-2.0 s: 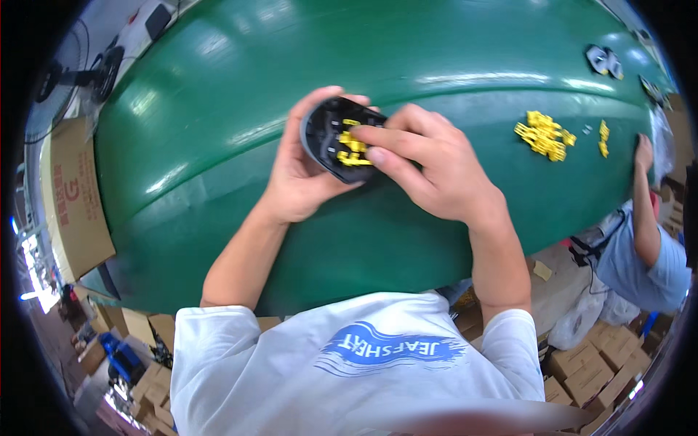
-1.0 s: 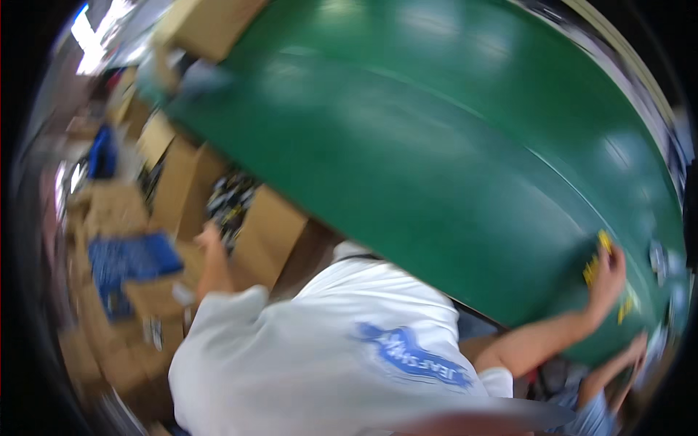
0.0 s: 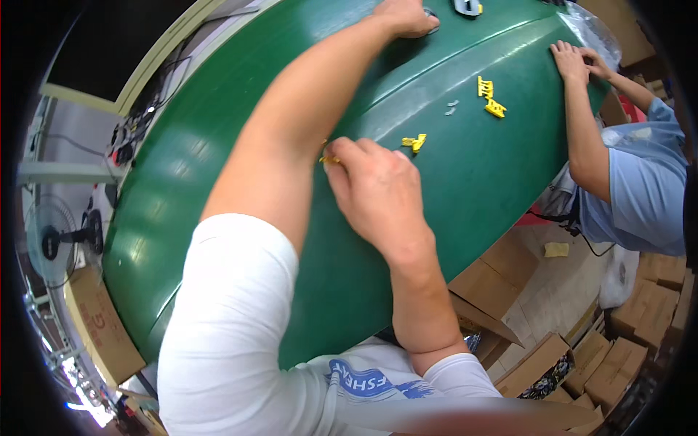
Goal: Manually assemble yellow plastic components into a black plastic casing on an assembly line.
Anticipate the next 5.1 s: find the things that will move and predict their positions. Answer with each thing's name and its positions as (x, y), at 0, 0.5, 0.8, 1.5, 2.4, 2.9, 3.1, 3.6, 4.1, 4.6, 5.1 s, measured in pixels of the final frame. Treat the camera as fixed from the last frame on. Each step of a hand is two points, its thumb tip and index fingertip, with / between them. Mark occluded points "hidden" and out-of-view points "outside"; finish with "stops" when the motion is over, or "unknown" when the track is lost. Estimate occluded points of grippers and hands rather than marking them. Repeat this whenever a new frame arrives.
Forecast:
black plastic mouse casing: (429, 21) (201, 250) (210, 289) (214, 277) (241, 287) (239, 288) (234, 287) (162, 346) hidden hidden hidden
yellow plastic component: (328, 159) (261, 218) (201, 279) (219, 273) (227, 286) (228, 285) (229, 285) hidden hidden hidden hidden
yellow plastic component: hidden hidden hidden hidden hidden hidden hidden hidden hidden (316, 250) (299, 269)
left hand: (429, 23)/outside (185, 252)/(204, 220) (201, 307)/(197, 251) (220, 304)/(179, 249) (243, 305)/(200, 278) (246, 308)/(193, 280) (243, 307)/(193, 276) (176, 352)/(147, 339) (235, 423)/(220, 429) (183, 246)/(161, 224) (398, 37)/(389, 13)
right hand: (341, 163)/(346, 157) (268, 225)/(260, 211) (207, 288)/(202, 273) (230, 276)/(215, 271) (236, 285)/(226, 279) (241, 286)/(228, 276) (241, 285)/(230, 275) (352, 180)/(350, 148) (375, 181)/(367, 158) (317, 259)/(304, 255) (308, 279)/(297, 270)

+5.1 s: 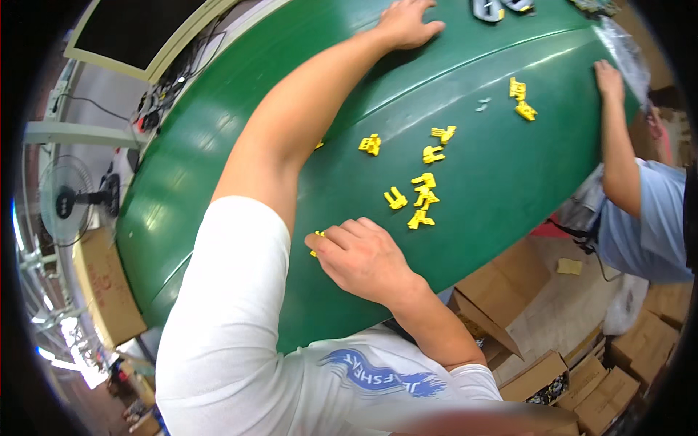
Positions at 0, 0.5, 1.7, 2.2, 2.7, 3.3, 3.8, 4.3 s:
black plastic mouse casing: (487, 9) (413, 6) (189, 230) (197, 230) (208, 230) (206, 227) (205, 227) (205, 238)
yellow plastic component: (317, 243) hidden (369, 133) (237, 214) (253, 208) (244, 230) (252, 216) (248, 228)
left hand: (438, 30)/(432, 6) (423, 7)/(412, 2) (228, 224)/(212, 151) (234, 243)/(218, 183) (242, 254)/(227, 187) (241, 247)/(223, 187) (243, 248)/(221, 186) (240, 256)/(213, 198)
right hand: (325, 255)/(316, 244) (327, 186)/(317, 170) (367, 139)/(352, 118) (239, 216)/(227, 204) (247, 195)/(255, 206) (247, 234)/(239, 217) (255, 218)/(251, 204) (260, 240)/(248, 230)

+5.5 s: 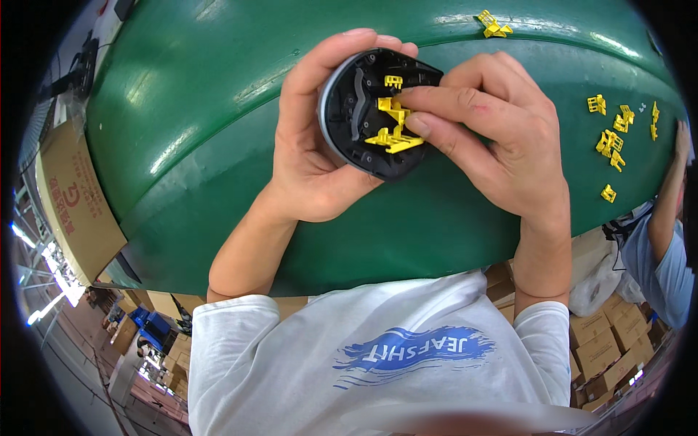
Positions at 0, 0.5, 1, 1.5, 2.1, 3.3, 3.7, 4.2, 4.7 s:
black plastic mouse casing: (377, 113) (377, 114) (178, 139) (209, 319) hidden hidden hidden hidden hidden
black plastic mouse casing: hidden hidden hidden hidden hidden hidden hidden outside (371, 59)
yellow plastic component: (493, 25) (493, 25) (478, 14) outside outside hidden hidden (387, 38) (452, 75)
left hand: (409, 170)/(353, 29) (409, 169)/(353, 31) (185, 159)/(134, 127) (206, 313)/(202, 317) (250, 334)/(252, 335) unknown
right hand: (426, 124)/(413, 96) (429, 126)/(409, 95) (487, 23)/(493, 5) outside outside (365, 67)/(348, 26) (392, 69)/(371, 54) (421, 54)/(402, 40) (480, 108)/(480, 77)

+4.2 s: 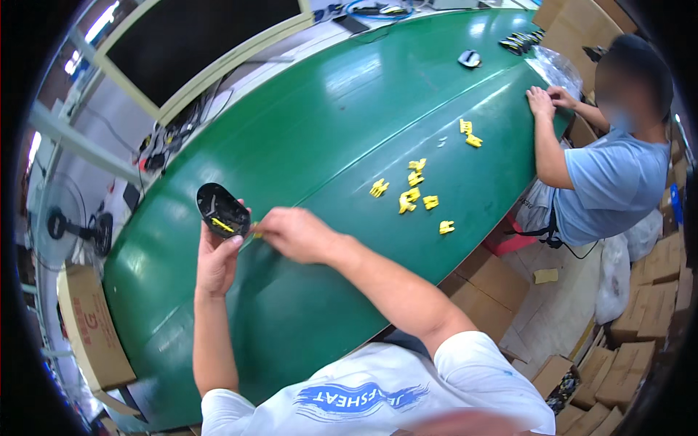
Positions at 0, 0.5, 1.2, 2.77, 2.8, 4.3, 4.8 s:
black plastic mouse casing: (222, 211) (244, 243) (260, 259) (256, 265) (256, 265) (260, 262) hidden
yellow plastic component: (256, 230) (254, 240) (256, 252) (256, 257) (256, 257) (258, 230) (257, 231)
left hand: (241, 236)/(226, 197) (265, 266)/(240, 214) (284, 277)/(254, 228) (285, 281)/(245, 226) (286, 281)/(244, 226) (277, 274)/(261, 222) unknown
right hand: (268, 233)/(260, 229) (275, 244)/(268, 233) (278, 256)/(268, 252) (274, 261)/(265, 251) (274, 262)/(265, 251) (274, 244)/(266, 225) (271, 242)/(267, 228)

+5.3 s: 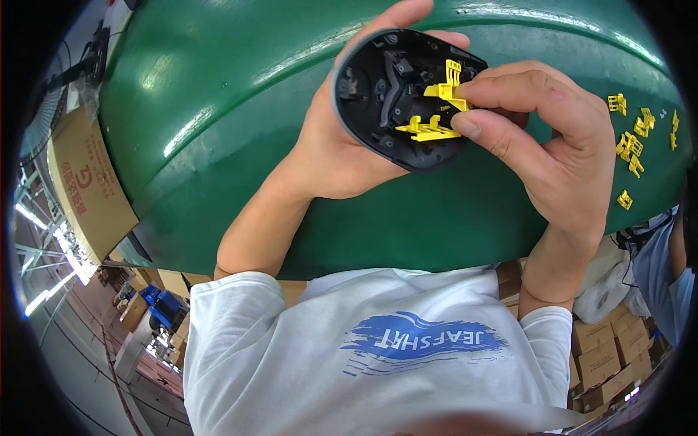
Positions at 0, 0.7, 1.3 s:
yellow plastic component: (449, 88) (429, 101) (423, 97)
right hand: (467, 128)/(470, 97) (462, 115)/(453, 88) (460, 112)/(446, 82)

